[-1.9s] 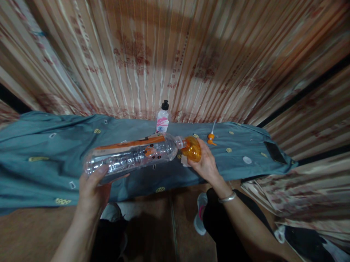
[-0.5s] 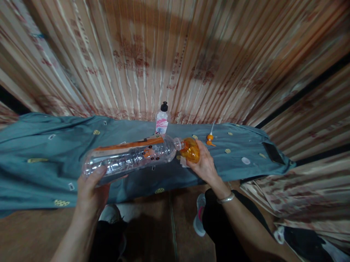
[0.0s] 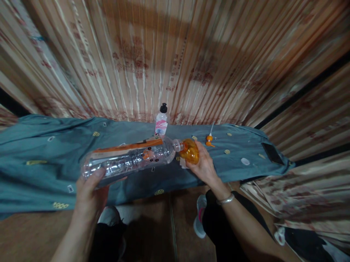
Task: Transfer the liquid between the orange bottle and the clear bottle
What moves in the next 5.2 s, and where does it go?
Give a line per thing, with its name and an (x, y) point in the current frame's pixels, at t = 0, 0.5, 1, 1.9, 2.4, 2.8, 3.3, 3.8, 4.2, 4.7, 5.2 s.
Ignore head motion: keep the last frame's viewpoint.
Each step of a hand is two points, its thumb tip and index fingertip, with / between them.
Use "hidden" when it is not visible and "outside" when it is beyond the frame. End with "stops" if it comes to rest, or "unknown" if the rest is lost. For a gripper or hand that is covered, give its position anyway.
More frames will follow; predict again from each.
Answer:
left hand: (109, 164)/(104, 153) (106, 165)/(102, 150) (105, 166)/(102, 153) (106, 165)/(99, 146) (106, 166)/(99, 147) (107, 166)/(104, 153) (109, 166)/(104, 153) (110, 166)/(104, 150) (109, 167)/(103, 149) (109, 168)/(102, 152) (109, 168)/(103, 154)

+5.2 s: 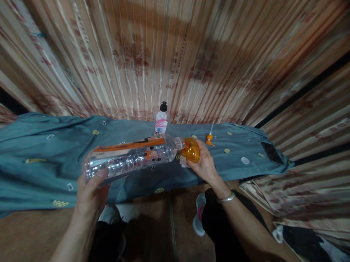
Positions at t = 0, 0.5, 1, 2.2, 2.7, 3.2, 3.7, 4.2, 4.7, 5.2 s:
left hand: (108, 166)/(102, 152) (109, 166)/(100, 149) (111, 165)/(102, 150) (111, 166)/(100, 146) (112, 166)/(100, 145) (112, 164)/(103, 146) (114, 164)/(103, 145) (110, 166)/(104, 150) stops

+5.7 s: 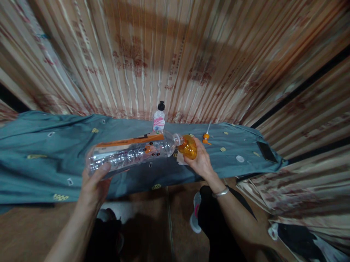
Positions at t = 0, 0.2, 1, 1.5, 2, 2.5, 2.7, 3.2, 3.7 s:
left hand: (112, 161)/(103, 149) (112, 160)/(103, 148) (116, 164)/(102, 141) (118, 163)/(103, 139) (120, 166)/(108, 145) (122, 168)/(106, 147) (123, 170)/(107, 147) (120, 172)/(105, 147) (122, 173)/(106, 145)

